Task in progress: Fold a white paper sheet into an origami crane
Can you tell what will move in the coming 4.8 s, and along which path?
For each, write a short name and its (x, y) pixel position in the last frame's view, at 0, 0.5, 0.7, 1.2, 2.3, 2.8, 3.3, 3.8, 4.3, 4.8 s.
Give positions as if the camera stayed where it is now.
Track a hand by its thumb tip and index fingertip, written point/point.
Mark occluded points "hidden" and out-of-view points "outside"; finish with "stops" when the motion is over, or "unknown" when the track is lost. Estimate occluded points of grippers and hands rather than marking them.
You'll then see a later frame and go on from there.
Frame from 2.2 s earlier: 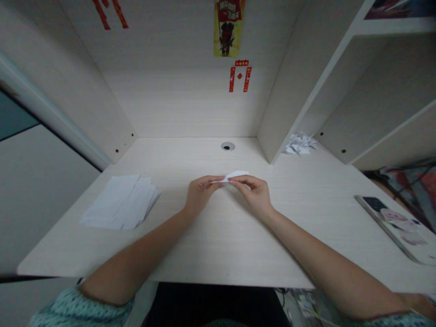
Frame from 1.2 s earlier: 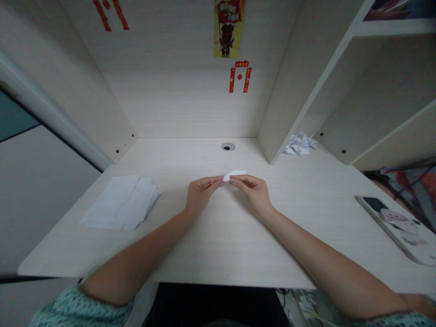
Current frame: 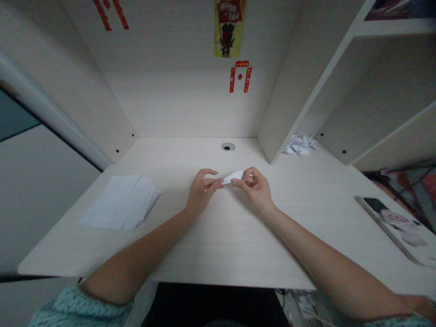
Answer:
white folded origami paper: (233, 177) (233, 179) (232, 178) (232, 179) (237, 177) (243, 173) (234, 177) (230, 176) (229, 181) (228, 181)
left hand: (223, 181)/(219, 174) (228, 188)/(228, 189) (227, 187)/(228, 189) (229, 187)/(228, 190) (228, 188)/(228, 191) (227, 188)/(226, 190) (227, 188)/(228, 192) (230, 191)/(230, 194) (223, 184)/(225, 182) (223, 185)/(228, 183)
right hand: (234, 181)/(244, 179) (232, 183)/(245, 177) (234, 180)/(244, 175) (229, 185)/(228, 189) (234, 178)/(234, 184) (243, 172)/(241, 178) (234, 178)/(239, 186) (235, 178)/(234, 186) (233, 181)/(232, 185) (232, 182)/(229, 184)

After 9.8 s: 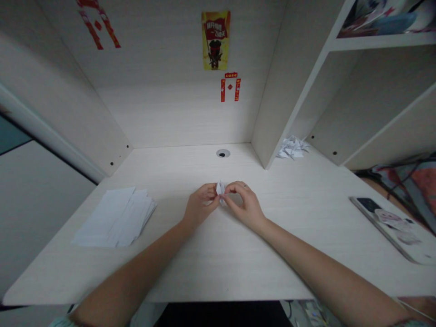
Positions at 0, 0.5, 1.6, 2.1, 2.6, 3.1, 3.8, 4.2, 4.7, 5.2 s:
white folded origami paper: (220, 190) (216, 194) (214, 190) (213, 191) (213, 192) (211, 189) (224, 204) (224, 204) (225, 205) (217, 194)
left hand: (221, 198)/(221, 189) (220, 198)/(214, 196) (221, 194)/(222, 194) (220, 192)/(218, 200) (218, 190)/(220, 192) (216, 188)/(218, 190) (228, 203)/(220, 212) (226, 200)/(229, 209) (230, 204)/(226, 212) (219, 192)/(221, 199)
right hand: (224, 196)/(225, 196) (223, 199)/(224, 195) (222, 196)/(223, 190) (220, 199)/(221, 200) (220, 199)/(221, 203) (221, 197)/(220, 206) (223, 194)/(222, 193) (223, 194)/(222, 197) (226, 192)/(227, 197) (223, 200)/(220, 190)

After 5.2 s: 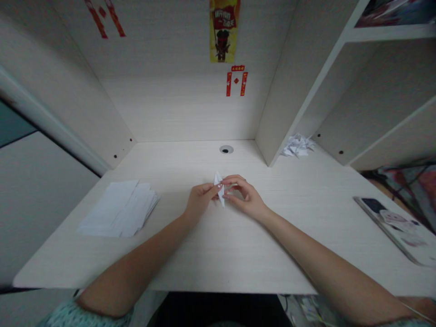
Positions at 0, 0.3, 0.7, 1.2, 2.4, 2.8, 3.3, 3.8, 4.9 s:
right hand: (225, 195)/(222, 185) (225, 195)/(221, 184) (225, 196)/(221, 184) (224, 198)/(221, 189) (229, 196)/(223, 189) (228, 191)/(229, 191) (227, 194)/(228, 192) (227, 192)/(231, 193) (226, 190)/(225, 188)

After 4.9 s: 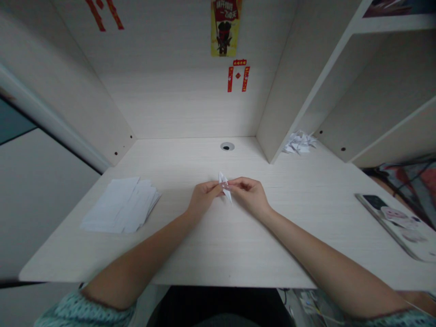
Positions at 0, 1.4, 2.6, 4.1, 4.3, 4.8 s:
left hand: (227, 185)/(230, 187) (223, 183)/(222, 194) (224, 183)/(218, 196) (224, 183)/(227, 190) (224, 184)/(226, 190) (220, 179)/(223, 184)

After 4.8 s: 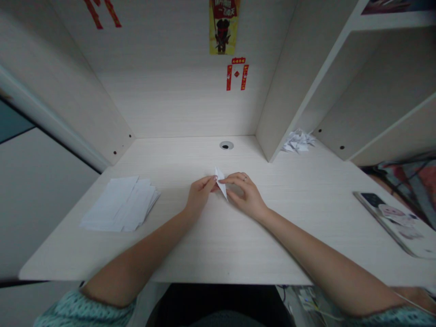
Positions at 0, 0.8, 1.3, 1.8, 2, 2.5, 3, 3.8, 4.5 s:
left hand: (218, 178)/(222, 182) (222, 182)/(226, 188) (222, 183)/(226, 187) (226, 184)/(227, 190) (225, 185)/(228, 190) (223, 184)/(226, 188) (221, 180)/(222, 188) (222, 182)/(223, 188) (220, 180)/(218, 192)
right hand: (229, 189)/(220, 183) (227, 187)/(228, 187) (226, 185)/(230, 183) (225, 190)/(227, 186) (225, 190)/(226, 187) (227, 186)/(225, 184) (226, 186)/(224, 188) stops

